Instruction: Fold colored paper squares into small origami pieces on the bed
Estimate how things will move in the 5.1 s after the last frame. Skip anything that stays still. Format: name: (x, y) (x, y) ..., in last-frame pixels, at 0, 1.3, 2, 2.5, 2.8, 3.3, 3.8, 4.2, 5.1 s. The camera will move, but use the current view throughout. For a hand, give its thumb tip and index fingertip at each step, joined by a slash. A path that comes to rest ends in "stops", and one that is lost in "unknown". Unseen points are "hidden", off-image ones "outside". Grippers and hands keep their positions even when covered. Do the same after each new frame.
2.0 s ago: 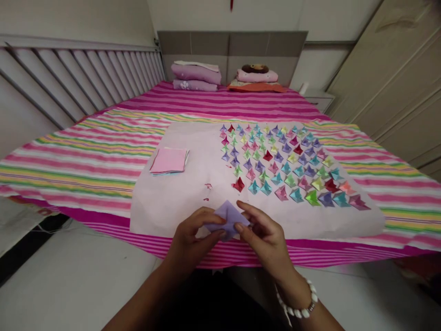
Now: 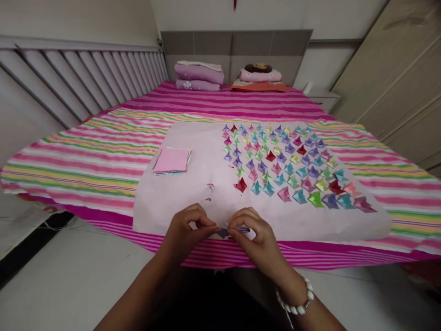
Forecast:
lavender origami paper: (224, 231) (231, 223) (226, 216) (227, 216) (227, 213) (231, 223) (233, 218) (228, 208) (227, 206)
left hand: (219, 226)/(214, 230) (225, 220)/(218, 220) (229, 219)/(228, 219) (223, 219)/(224, 218) (224, 218)/(226, 214) (226, 217)/(222, 219) (227, 231)/(239, 219) (226, 217)/(231, 217) (227, 220)/(230, 227)
right hand: (231, 227)/(230, 233) (232, 221)/(231, 219) (234, 218)/(225, 215) (236, 218)/(226, 207) (237, 220)/(226, 208) (237, 219)/(234, 205) (239, 212)/(236, 203) (245, 214)/(239, 208) (242, 223)/(240, 218)

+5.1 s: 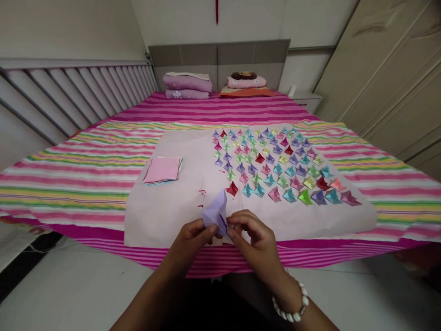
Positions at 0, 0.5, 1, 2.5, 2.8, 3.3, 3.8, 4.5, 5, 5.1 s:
lavender origami paper: (216, 212) (220, 213) (216, 212) (218, 224) (217, 223) (219, 226) (221, 231) (218, 229) stops
left hand: (217, 226)/(221, 233) (220, 224)/(224, 232) (219, 223)/(224, 229) (227, 235)/(226, 238) (223, 234)/(225, 233) (220, 237)/(224, 235) (222, 231)/(227, 233) (222, 226)/(221, 238) (221, 224)/(214, 240) (218, 221)/(210, 239)
right hand: (230, 228)/(228, 223) (236, 228)/(230, 224) (233, 237)/(227, 220) (233, 238)/(220, 218) (228, 232)/(222, 216) (226, 235)/(222, 233) (224, 230)/(228, 230) (221, 229)/(226, 230) (213, 238)/(218, 248) (213, 240)/(219, 249)

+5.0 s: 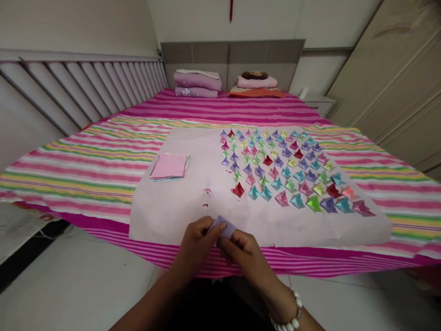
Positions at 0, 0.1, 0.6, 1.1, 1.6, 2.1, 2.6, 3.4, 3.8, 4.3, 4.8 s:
left hand: (227, 224)/(219, 240) (224, 221)/(215, 239) (221, 215)/(213, 235) (224, 223)/(218, 239) (227, 234)/(219, 220) (226, 234)/(224, 221) (228, 230)/(226, 229) (223, 234)/(230, 233) (228, 236)/(228, 235) (226, 238)/(228, 232) (226, 235)/(227, 226)
right hand: (219, 238)/(222, 249) (218, 241)/(223, 250) (216, 245)/(225, 255) (225, 234)/(228, 243) (225, 236)/(231, 250) (222, 240)/(228, 252) (224, 243)/(227, 242) (237, 235)/(235, 234) (231, 235)/(232, 234) (229, 234)/(234, 229) (234, 234)/(231, 226)

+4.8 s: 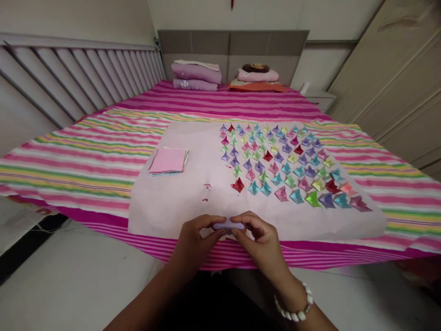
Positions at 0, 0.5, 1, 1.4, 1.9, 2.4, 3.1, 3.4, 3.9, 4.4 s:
lavender origami paper: (228, 224) (227, 231) (226, 229) (226, 223) (229, 223) (230, 228) (226, 219) (230, 220) (224, 216) (223, 219)
left hand: (226, 230)/(227, 221) (227, 232)/(226, 231) (220, 219)/(226, 223) (227, 223)/(228, 231) (224, 224)/(225, 220) (224, 228)/(224, 227) (222, 221)/(225, 212) (220, 222)/(231, 220) (223, 218)/(225, 219) (226, 219)/(219, 206)
right hand: (234, 229)/(231, 221) (231, 231)/(227, 230) (233, 228)/(234, 227) (234, 223)/(236, 224) (235, 219)/(234, 224) (231, 224)/(229, 222) (232, 219)/(226, 218) (232, 220)/(231, 216) (231, 215)/(227, 222) (223, 225)/(227, 236)

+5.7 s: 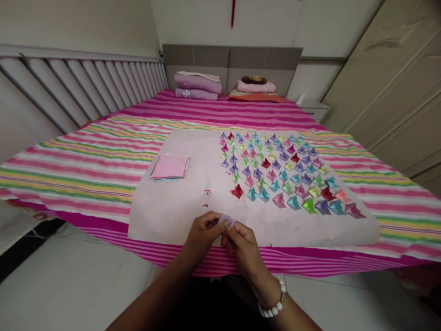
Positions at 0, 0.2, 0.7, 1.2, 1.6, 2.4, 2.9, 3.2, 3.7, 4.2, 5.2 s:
left hand: (230, 219)/(227, 228) (227, 219)/(223, 231) (224, 223)/(220, 231) (225, 227)/(221, 223) (227, 232)/(223, 227) (223, 226)/(223, 226) (228, 228)/(222, 228) (225, 226)/(219, 213) (221, 224)/(222, 216) (228, 232)/(230, 221) (226, 229)/(225, 233)
right hand: (224, 224)/(223, 242) (223, 226)/(223, 242) (229, 227)/(230, 215) (229, 230)/(232, 224) (228, 232)/(232, 226) (229, 229)/(228, 224) (230, 228)/(228, 227) (226, 228)/(230, 219) (228, 226)/(235, 207) (227, 229)/(236, 212) (228, 228)/(226, 231)

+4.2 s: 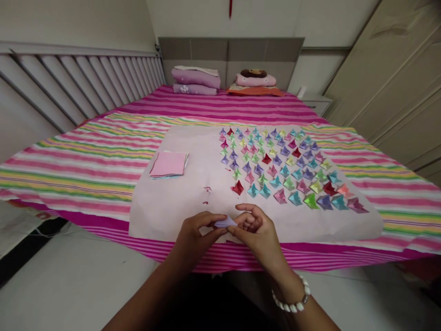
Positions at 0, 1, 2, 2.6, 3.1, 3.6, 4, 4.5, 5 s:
lavender origami paper: (225, 222) (225, 226) (215, 211) (209, 193) (202, 181) (203, 184) stops
left hand: (228, 229)/(230, 219) (227, 226)/(225, 230) (210, 205)/(209, 215) (204, 194)/(208, 194) (201, 180)/(202, 182) (202, 184)/(204, 183) (201, 183)/(202, 185) (200, 183)/(201, 184) (199, 183)/(198, 184)
right hand: (227, 227)/(237, 209) (228, 225)/(227, 228) (219, 207)/(222, 214) (211, 191)/(215, 197) (205, 179)/(201, 179) (207, 182)/(203, 184) stops

